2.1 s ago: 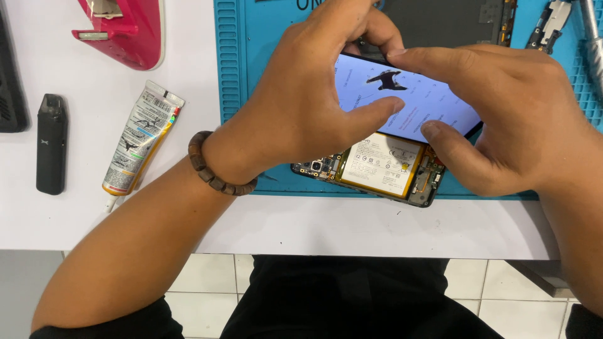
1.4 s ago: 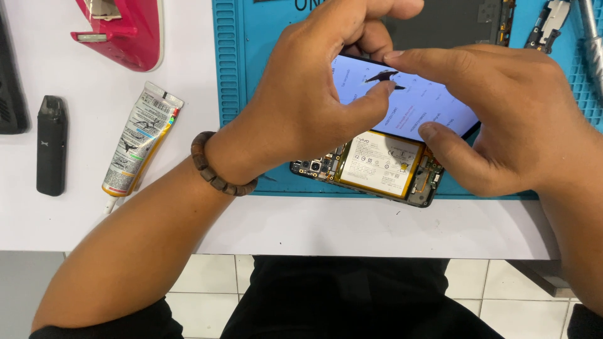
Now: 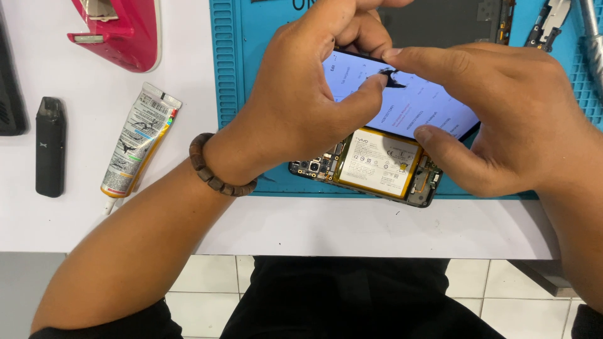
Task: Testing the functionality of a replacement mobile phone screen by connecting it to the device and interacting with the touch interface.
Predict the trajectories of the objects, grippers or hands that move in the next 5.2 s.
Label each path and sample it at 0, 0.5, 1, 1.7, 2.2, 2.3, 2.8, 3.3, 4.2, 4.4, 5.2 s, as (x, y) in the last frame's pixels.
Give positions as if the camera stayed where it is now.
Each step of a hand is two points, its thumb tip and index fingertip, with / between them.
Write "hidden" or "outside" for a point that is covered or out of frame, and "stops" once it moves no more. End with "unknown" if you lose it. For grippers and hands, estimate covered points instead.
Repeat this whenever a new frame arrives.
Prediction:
left hand: (378, 77)/outside (359, 97)/(375, 56) (364, 97)/outside (365, 89)/outside (369, 87)/outside (371, 87)/outside (370, 89)/(408, 1) (390, 97)/outside (385, 83)/(407, 13) (384, 78)/(410, 5) (368, 95)/outside
right hand: (429, 125)/(401, 59) (432, 120)/(398, 58) (478, 141)/(407, 54) (508, 124)/(422, 60) (430, 121)/(416, 53) (429, 116)/(413, 57) (433, 102)/(414, 54) (437, 109)/(410, 53) (420, 126)/(405, 60) (422, 126)/(407, 61) (477, 116)/(416, 60)

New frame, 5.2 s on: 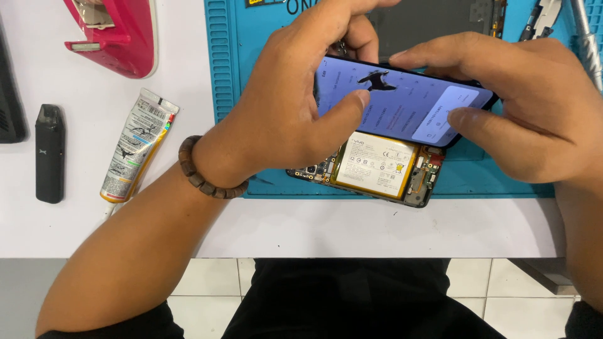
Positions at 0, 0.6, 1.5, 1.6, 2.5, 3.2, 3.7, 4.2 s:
left hand: (360, 97)/outside (354, 77)/outside (367, 101)/(402, 6) (366, 102)/(403, 7) (371, 80)/(396, 19) (373, 96)/outside (374, 85)/(398, 21) (363, 96)/outside
right hand: (468, 116)/(407, 62) (423, 115)/(406, 59) (423, 112)/(402, 65) (418, 116)/(404, 65) (410, 126)/(403, 66) (412, 124)/(401, 65) (411, 127)/(404, 67) (416, 123)/(398, 64)

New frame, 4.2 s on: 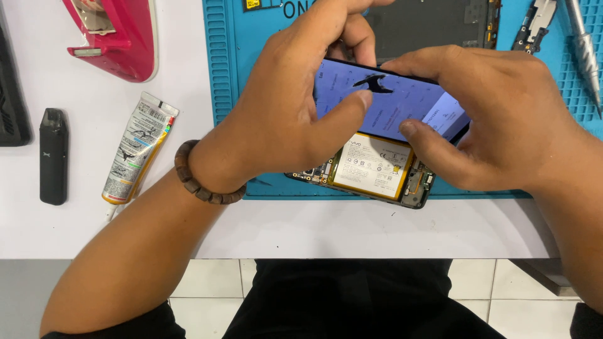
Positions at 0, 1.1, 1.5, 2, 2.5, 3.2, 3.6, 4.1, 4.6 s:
left hand: (360, 97)/outside (320, 66)/(347, 21) (319, 66)/(349, 21) (324, 68)/(352, 20) (351, 91)/(376, 31) (381, 96)/(403, 19) (345, 99)/outside (353, 89)/(384, 8) (360, 85)/(386, 9)
right hand: (413, 123)/(395, 65) (496, 113)/(415, 63) (496, 120)/(413, 62) (424, 113)/(419, 61) (415, 109)/(410, 65) (417, 107)/(405, 62) (418, 104)/(402, 65) (410, 111)/(402, 68) (404, 115)/(400, 69)

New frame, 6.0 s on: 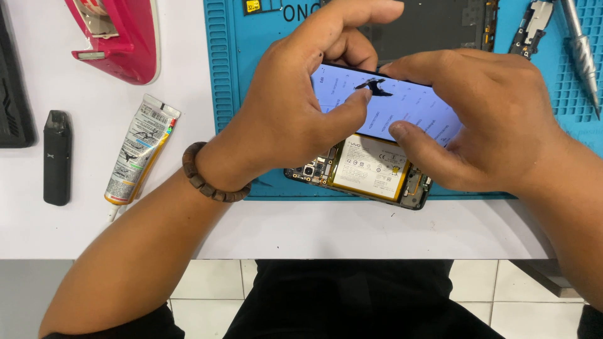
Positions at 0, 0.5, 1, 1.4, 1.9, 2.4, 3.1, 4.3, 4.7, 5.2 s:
left hand: (369, 96)/(391, 12) (371, 101)/(390, 4) (378, 98)/(396, 17) (376, 90)/(395, 15) (369, 101)/outside (368, 89)/(389, 18) (301, 85)/(300, 26) (306, 108)/(323, 67) (300, 104)/(326, 53) (296, 102)/(326, 50)
right hand: (398, 121)/(398, 71) (404, 120)/(396, 70) (400, 123)/(397, 72) (398, 125)/(399, 72) (400, 122)/(396, 70) (399, 126)/(400, 72) (409, 118)/(400, 69) (411, 120)/(406, 60) (407, 122)/(397, 61) (407, 126)/(397, 63)

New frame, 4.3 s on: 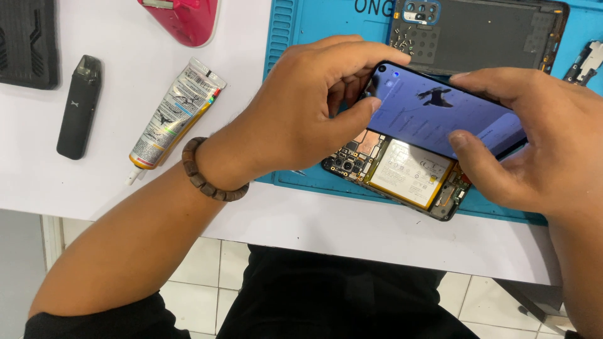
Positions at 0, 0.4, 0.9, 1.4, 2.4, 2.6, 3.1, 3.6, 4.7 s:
left hand: (376, 101)/(406, 63) (371, 97)/(412, 50) (366, 94)/(412, 48) (365, 111)/(405, 15) (365, 123)/(382, 57) (366, 120)/(377, 85) (349, 113)/(362, 108) (357, 108)/(357, 118) (369, 102)/(373, 103)
right hand: (460, 133)/(468, 74) (455, 134)/(461, 72) (455, 138)/(459, 75) (456, 135)/(461, 72) (466, 122)/(469, 71) (466, 123)/(468, 72) (466, 124)/(466, 72) stops

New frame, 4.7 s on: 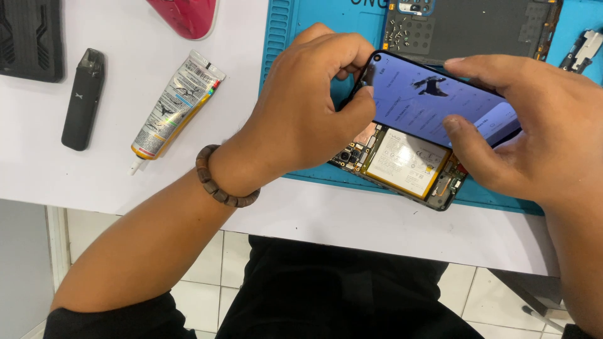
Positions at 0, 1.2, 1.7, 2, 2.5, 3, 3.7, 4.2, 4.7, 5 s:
left hand: (362, 89)/(367, 90) (371, 88)/(393, 47) (370, 88)/(395, 53) (372, 88)/(398, 45) (364, 90)/(390, 47) (364, 89)/(389, 54) (370, 90)/(390, 34) (370, 96)/outside (368, 91)/(380, 20) (368, 89)/outside
right hand: (457, 116)/(459, 62) (454, 119)/(458, 63) (412, 130)/(451, 64) (412, 126)/(448, 65) (410, 126)/(447, 62) (411, 127)/(448, 62) (409, 126)/(445, 65) stops

